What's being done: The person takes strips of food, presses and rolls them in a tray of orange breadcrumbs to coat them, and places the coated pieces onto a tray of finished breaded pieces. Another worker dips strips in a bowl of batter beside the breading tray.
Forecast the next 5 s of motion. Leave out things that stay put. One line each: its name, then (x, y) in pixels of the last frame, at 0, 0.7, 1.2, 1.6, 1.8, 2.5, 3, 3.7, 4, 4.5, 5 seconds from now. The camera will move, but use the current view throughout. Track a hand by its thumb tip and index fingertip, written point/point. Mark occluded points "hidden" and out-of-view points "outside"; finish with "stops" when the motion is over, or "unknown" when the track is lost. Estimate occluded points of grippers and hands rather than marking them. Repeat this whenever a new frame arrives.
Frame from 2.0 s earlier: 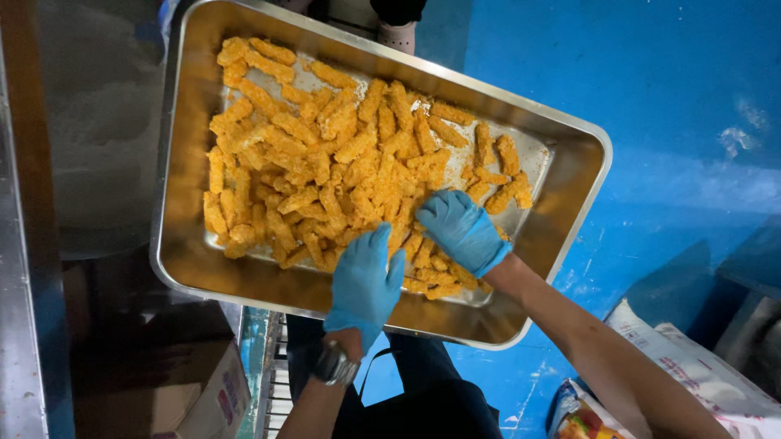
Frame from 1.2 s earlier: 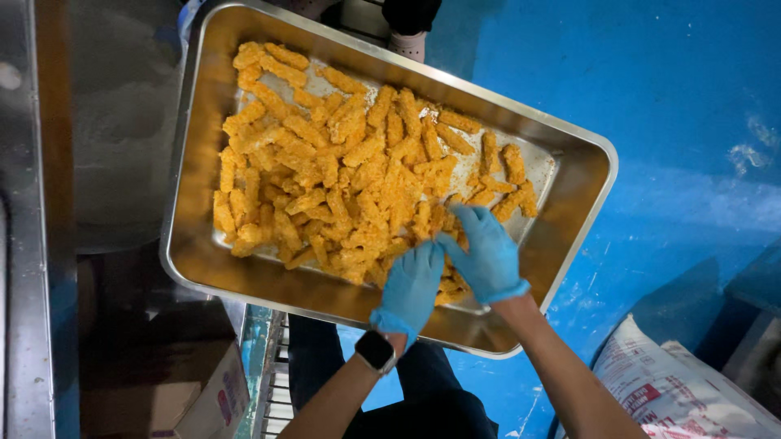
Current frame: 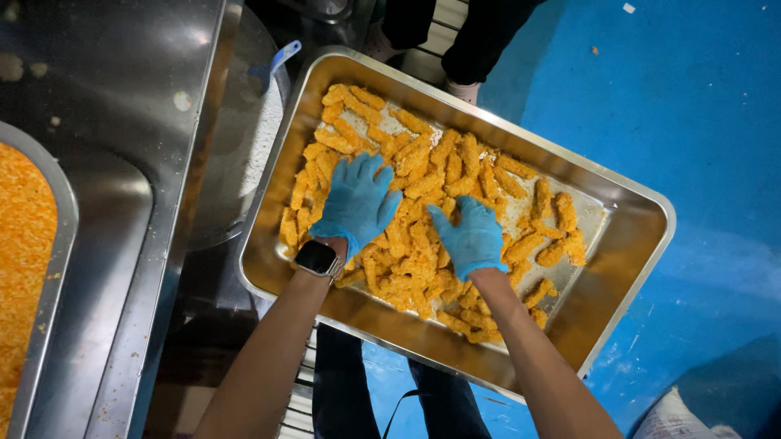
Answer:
breaded strip: hidden hidden (483, 214) (495, 214) (563, 199) (593, 219) stops
breaded strip: hidden hidden (443, 193) (440, 179) (364, 115) hidden hidden hidden hidden hidden hidden
breaded strip: hidden hidden hidden hidden hidden hidden hidden (479, 216) (436, 131) stops
left hand: (395, 195)/(387, 171) (396, 174)/(394, 156) (450, 212)/(447, 180) (445, 184)/(433, 168) (381, 125)/(371, 112) (406, 192)/(398, 163) (435, 199)/(438, 165) (437, 202)/(436, 182) (435, 202)/(435, 177) (481, 193)/(473, 176) (396, 223)/(391, 199)
right hand: (433, 211)/(461, 203) (491, 192)/(485, 192) (472, 231)/(475, 204) (502, 225)/(512, 206) (562, 210)/(571, 201) (475, 240)/(482, 222) (504, 224)/(517, 202) (481, 212)/(484, 205) (472, 164)/(477, 156) (468, 245)/(480, 230) (444, 258)/(461, 237)

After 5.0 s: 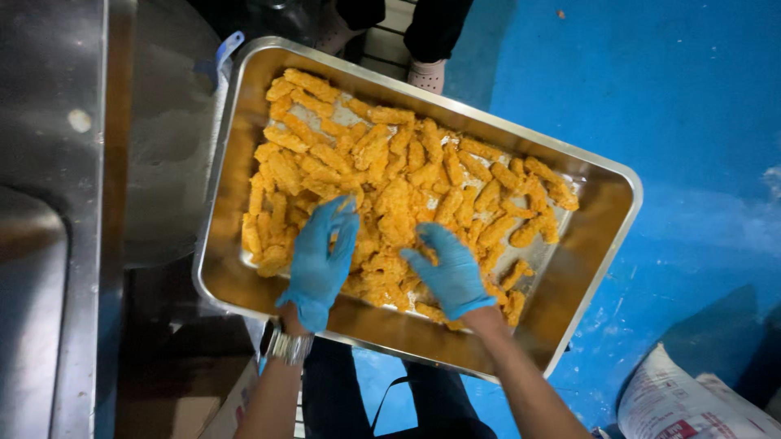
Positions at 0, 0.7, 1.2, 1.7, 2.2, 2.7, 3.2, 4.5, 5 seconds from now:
breaded strip: hidden hidden (390, 259) (411, 264) (512, 276) (509, 278) hidden hidden hidden
left hand: (356, 222)/(349, 198) (385, 277)/(389, 247) (377, 284)/(352, 256) (391, 296)/(381, 274) (424, 337)/(419, 307) (356, 283)/(345, 260) (373, 213)/(359, 183) (340, 188)/(327, 162) (349, 214)/(341, 191)
right hand: (413, 250)/(429, 226) (499, 269)/(522, 253) (383, 268)/(403, 248) (420, 276)/(431, 266) (493, 277)/(507, 257) (378, 295)/(376, 269) (397, 263)/(406, 245) (385, 194)/(392, 169) (406, 227)/(390, 209)

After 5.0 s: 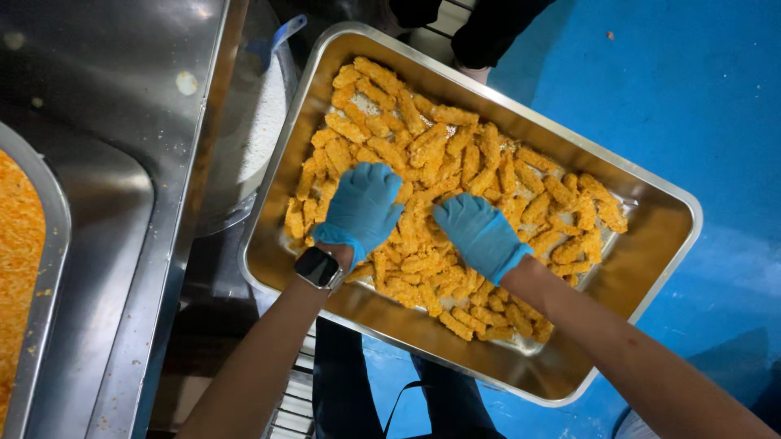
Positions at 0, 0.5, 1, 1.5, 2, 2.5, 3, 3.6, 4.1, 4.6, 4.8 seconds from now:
thick breaded strip: (382, 177) (390, 178) (373, 110) stops
left hand: (399, 211)/(395, 186) (402, 184)/(393, 161) (392, 198)/(381, 174) (385, 233)/(377, 212) (428, 301)/(431, 266) (420, 287)/(408, 263) (423, 278)/(415, 257) (392, 254)/(397, 225) (372, 241)/(379, 221) (373, 240)/(368, 220) (374, 232)/(368, 213)
right hand: (456, 231)/(442, 210) (435, 171)/(440, 152) (432, 219)/(430, 197) (394, 240)/(407, 207) (468, 229)/(472, 199) (461, 254)/(464, 235) (458, 251)/(456, 231) (437, 239)/(420, 210) (433, 227)/(437, 198) (405, 276)/(406, 247) (423, 262)/(415, 246)

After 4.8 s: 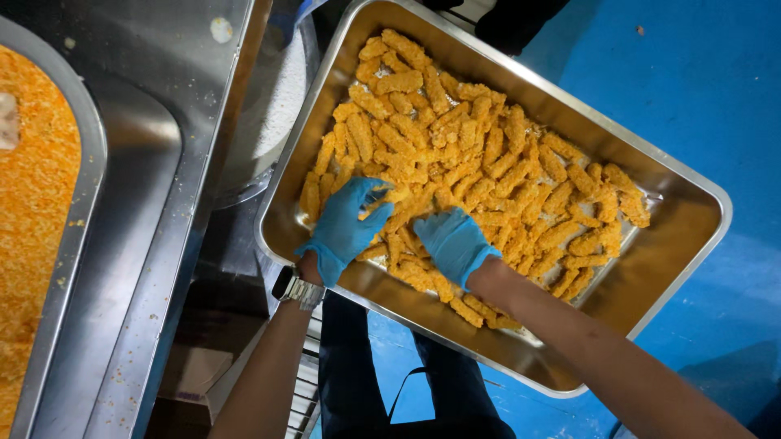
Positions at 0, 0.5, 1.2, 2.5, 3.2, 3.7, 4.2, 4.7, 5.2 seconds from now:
breaded strip: (386, 199) (415, 243) hidden hidden hidden hidden hidden hidden hidden
breaded strip: (426, 222) (465, 175) hidden hidden hidden hidden hidden hidden hidden
left hand: (391, 209)/(386, 189) (418, 252)/(422, 232) (387, 202)/(392, 187) (406, 158)/(391, 122) (377, 196)/(357, 162) (351, 226)/(336, 198) (347, 228)/(331, 201) (414, 249)/(404, 216) (456, 246)/(451, 214)
right hand: (437, 245)/(429, 228) (459, 190)/(471, 171) (426, 228)/(431, 200) (584, 190)/(610, 170) (613, 208)/(634, 190) (570, 204)/(602, 166) (584, 179)/(612, 163) (511, 224)/(525, 196) (514, 221)/(525, 203)

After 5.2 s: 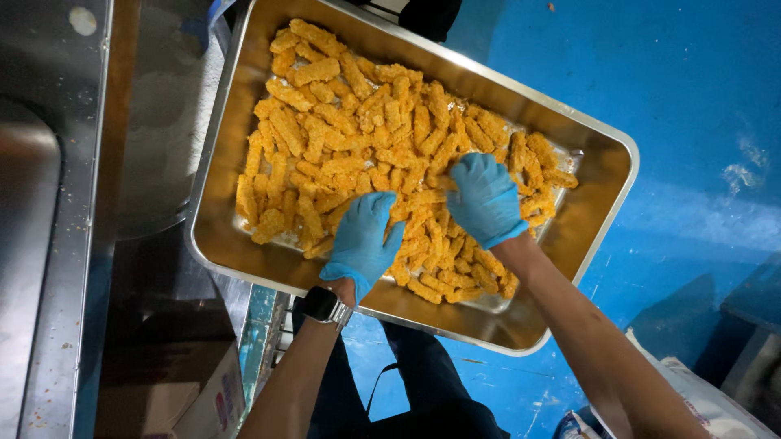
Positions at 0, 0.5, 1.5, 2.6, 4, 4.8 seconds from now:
left hand: (400, 225)/(391, 195) (402, 221)/(397, 188) (413, 277)/(408, 247) outside outside outside
right hand: (454, 194)/(460, 175) (486, 213)/(497, 184) (460, 265)/(475, 235) outside outside outside

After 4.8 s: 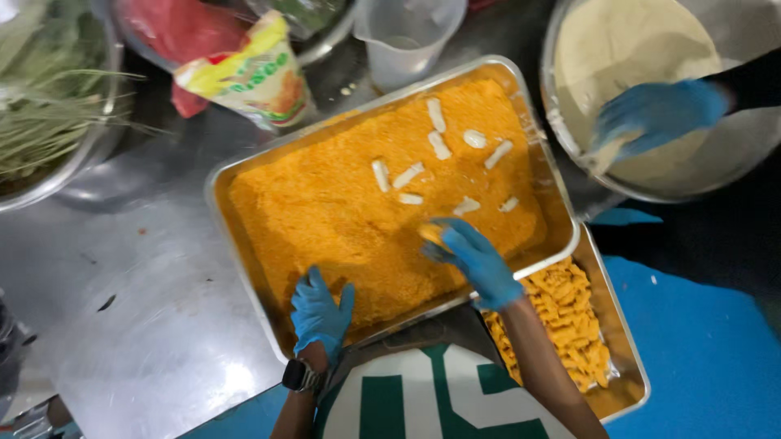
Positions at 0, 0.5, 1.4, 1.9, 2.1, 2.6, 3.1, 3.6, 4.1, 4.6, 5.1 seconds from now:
crumb-coated strip: (434, 234) (544, 295) hidden hidden hidden hidden hidden hidden hidden hidden hidden
crumb-coated strip: hidden hidden (397, 243) (395, 239) (412, 228) (449, 245) (594, 321) hidden hidden hidden hidden
battered food strip: (381, 176) (381, 176) (381, 176) (381, 176) (381, 176) (381, 176) (332, 177) (340, 198) (350, 209) (347, 223) (475, 270)
left hand: (354, 288)/(316, 267) (414, 261)/(397, 242) (358, 268)/(350, 257) (377, 260)/(375, 241) (353, 234)/(339, 217) (355, 184)/(346, 169) (358, 178)/(338, 165) (316, 201)/(320, 183) (342, 233)/(339, 205) (331, 228)/(331, 209) (402, 151)/(401, 143)
right hand: (457, 240)/(440, 230) (547, 285)/(545, 283) (394, 256)/(406, 224) (400, 254)/(415, 222) (399, 239)/(402, 227) (455, 256)/(449, 247) (576, 301)/(587, 302) (349, 186)/(362, 162) (365, 199)/(370, 197) (352, 229)/(363, 211) (471, 280)/(470, 263)

